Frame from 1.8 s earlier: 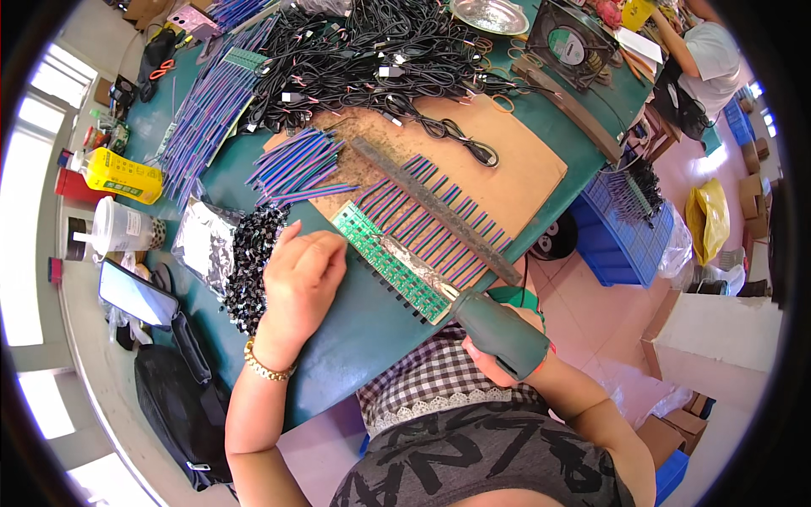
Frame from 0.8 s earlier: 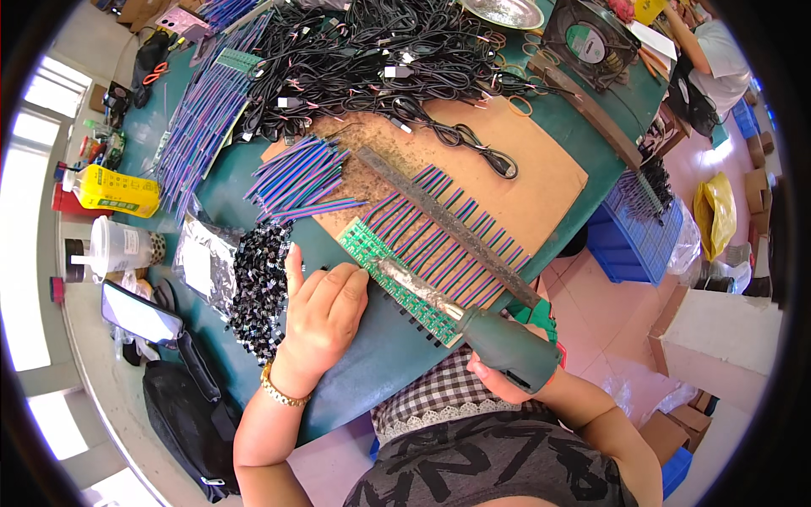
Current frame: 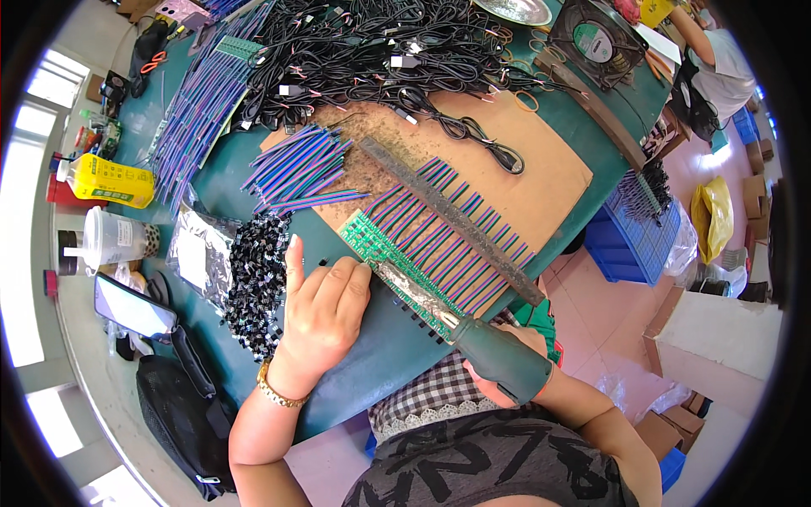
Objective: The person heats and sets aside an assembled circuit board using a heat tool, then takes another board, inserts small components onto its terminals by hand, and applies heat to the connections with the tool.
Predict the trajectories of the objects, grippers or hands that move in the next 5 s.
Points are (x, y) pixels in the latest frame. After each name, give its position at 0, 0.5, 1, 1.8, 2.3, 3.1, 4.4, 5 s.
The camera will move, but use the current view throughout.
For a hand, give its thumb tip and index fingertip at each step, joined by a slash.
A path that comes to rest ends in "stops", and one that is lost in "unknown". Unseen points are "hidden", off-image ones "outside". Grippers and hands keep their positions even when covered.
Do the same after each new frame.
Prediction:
green soldering gun: (494, 354) (514, 342) (512, 336) (510, 334) (503, 331) (483, 335) (497, 335) (519, 315)
small black component: hidden hidden (298, 266) (352, 248) (360, 255) stops
left hand: (357, 281)/(365, 266) (355, 278)/(362, 267) (312, 264)/(309, 249) (342, 261)/(345, 248) (346, 270)/(354, 260) (347, 273)/(354, 260) (350, 269)/(358, 258) (303, 258)/(304, 239)
right hand: (471, 371)/(467, 353) (475, 368)/(473, 352) (483, 352)/(480, 338) (482, 348)/(483, 348) (476, 359)/(470, 341) (468, 358)/(460, 342) (473, 364)/(466, 344) (482, 350)/(480, 325)

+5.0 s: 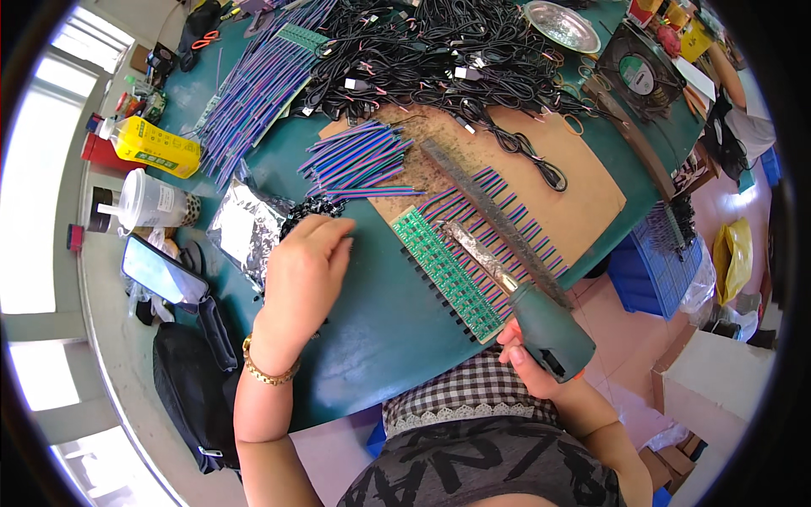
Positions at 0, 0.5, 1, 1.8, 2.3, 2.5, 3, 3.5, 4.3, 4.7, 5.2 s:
green soldering gun: (545, 324) (545, 321) (539, 323) (532, 324) (546, 301) (544, 315) (517, 324) (512, 328) (512, 326) (516, 332) (519, 325)
left hand: (350, 245)/(354, 226) (337, 235)/(340, 227) (343, 233)/(344, 231) (356, 241)/(360, 235) (393, 245)/(399, 235) (387, 246)/(394, 237) (387, 248)/(395, 243) stops
right hand: (507, 354)/(508, 330) (505, 353)/(504, 328) (503, 352)/(502, 329) (498, 351)/(500, 336) (519, 362)/(508, 328) (507, 361)/(500, 348) (484, 361)/(486, 351) (485, 362)/(486, 338) (484, 365)/(484, 335) (490, 365)/(486, 337) (489, 361)/(489, 347)

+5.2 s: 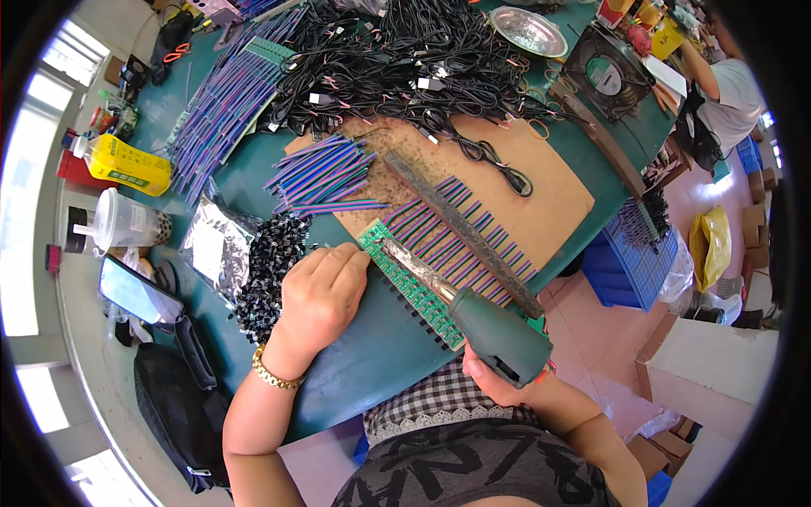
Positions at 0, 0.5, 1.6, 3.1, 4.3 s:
green soldering gun: (492, 330) (495, 325) (487, 320) (472, 327) (488, 317)
small black component: hidden (318, 247) (359, 246) stops
left hand: (359, 265)/(364, 257) (315, 255)/(312, 243) (346, 251)/(353, 248) (353, 253)/(356, 251) (346, 251)/(351, 250)

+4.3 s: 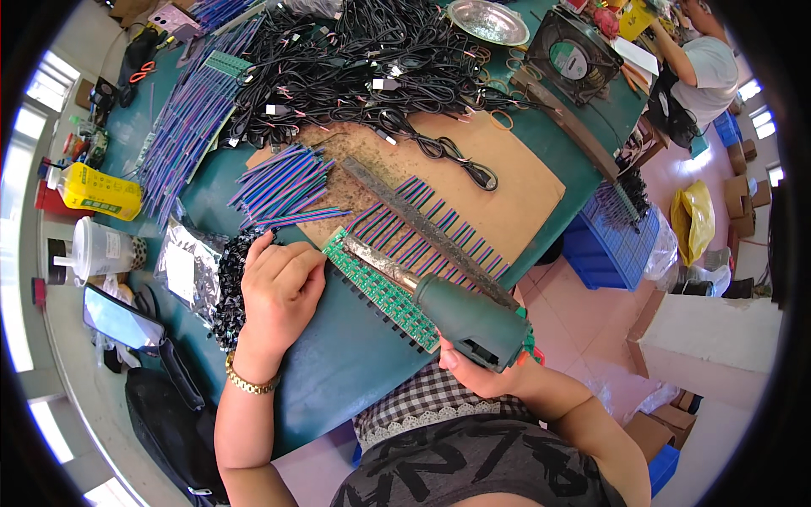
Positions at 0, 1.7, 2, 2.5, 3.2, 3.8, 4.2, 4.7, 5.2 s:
green soldering gun: (463, 316) (607, 284) (606, 283) (512, 286) (492, 296) (539, 306) (541, 299) (558, 331) (583, 402)
bundled black USB cable: hidden hidden (357, 202) (388, 368) (381, 365) (391, 361) (397, 358) (404, 355) (410, 359)
left hand: (313, 261)/(317, 260) (404, 149)/(427, 134) (362, 216)/(381, 205) (402, 372)/(416, 364) (415, 366)/(413, 355) (309, 364)/(313, 363) (302, 317)/(309, 323) (421, 338)/(420, 337) (420, 343)/(415, 348)
right hand: (438, 360)/(441, 347) (570, 317)/(572, 283) (574, 318)/(570, 283) (458, 353)/(470, 301) (445, 359)/(448, 329) (487, 361)/(491, 309) (496, 354)/(499, 304) (507, 377)/(512, 331) (543, 406)/(545, 397)

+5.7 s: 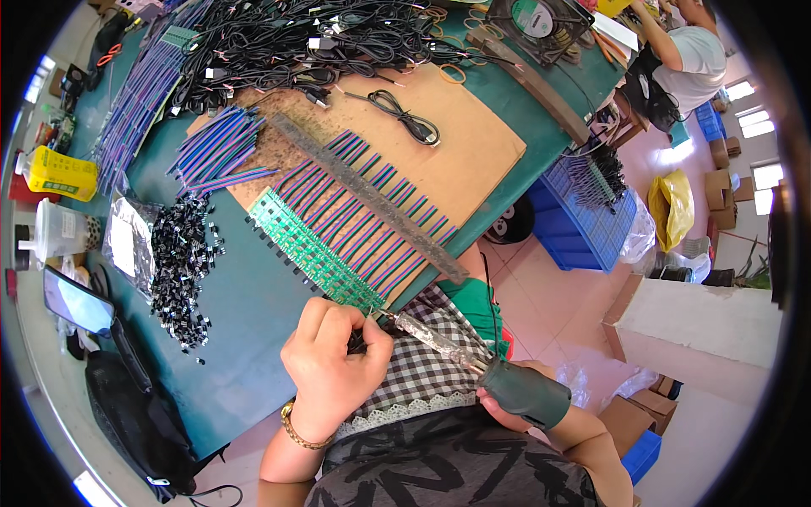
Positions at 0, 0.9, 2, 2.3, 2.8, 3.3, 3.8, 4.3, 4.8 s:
green soldering gun: (520, 389) (528, 382) (518, 388) (519, 384) (565, 349) (576, 292) (487, 280) (509, 285) (483, 290)
bundled black USB cable: (356, 341) (355, 340) (343, 330) (349, 332) (296, 348) stops
bundled black USB cable: (404, 117) (404, 117) (404, 117) (404, 117) (413, 122) (312, 264) (357, 358) (391, 376) (382, 365)
left hand: (361, 321)/(356, 328) (359, 319)/(355, 326) (350, 319)/(344, 324) (353, 321)/(347, 325) (416, 136)/(400, 121) (315, 277)/(317, 227) (372, 367)/(372, 350) (390, 366)/(390, 375) (381, 354)/(374, 359)
right hand: (483, 397)/(481, 391) (486, 389)/(487, 384) (474, 405)/(474, 381) (476, 403)/(477, 378) (507, 374)/(516, 341) (516, 325)/(520, 279) (408, 345)/(425, 287) (414, 356)/(434, 293) (401, 353)/(415, 290)

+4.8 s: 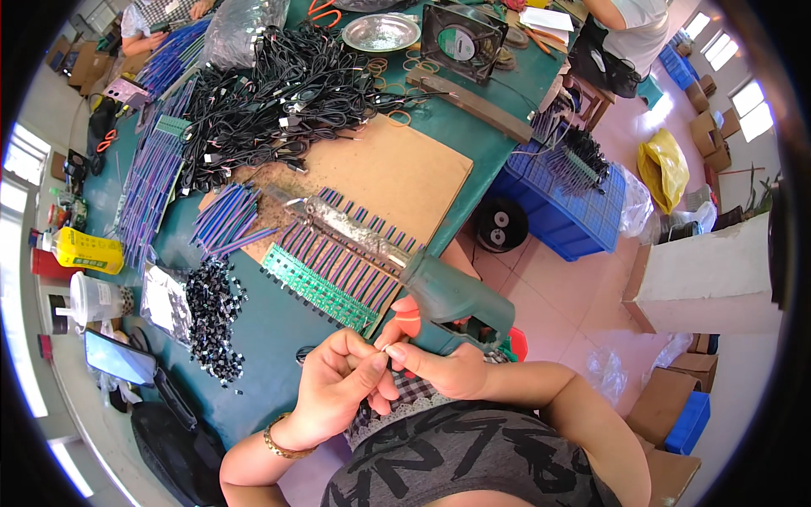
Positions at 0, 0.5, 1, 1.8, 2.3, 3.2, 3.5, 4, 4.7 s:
green soldering gun: (450, 289) (461, 291) (455, 289) (459, 298) (449, 281) (511, 379) (505, 379) (522, 366) (510, 377)
bundled black USB cable: (378, 361) (378, 362) (379, 354) (358, 379) (286, 374) (348, 349) stops
left hand: (378, 355)/(375, 361) (378, 354)/(372, 361) (377, 351)/(372, 360) (384, 357)/(371, 361) (362, 365)/(368, 369) (353, 334)/(347, 345) stops
right hand: (394, 352)/(394, 300) (399, 347)/(398, 298) (396, 345)/(401, 299) (395, 351)/(398, 304) (395, 345)/(403, 294) (488, 392)/(481, 386) (483, 402)/(476, 384) (486, 391)/(479, 377) (487, 390)/(482, 384)

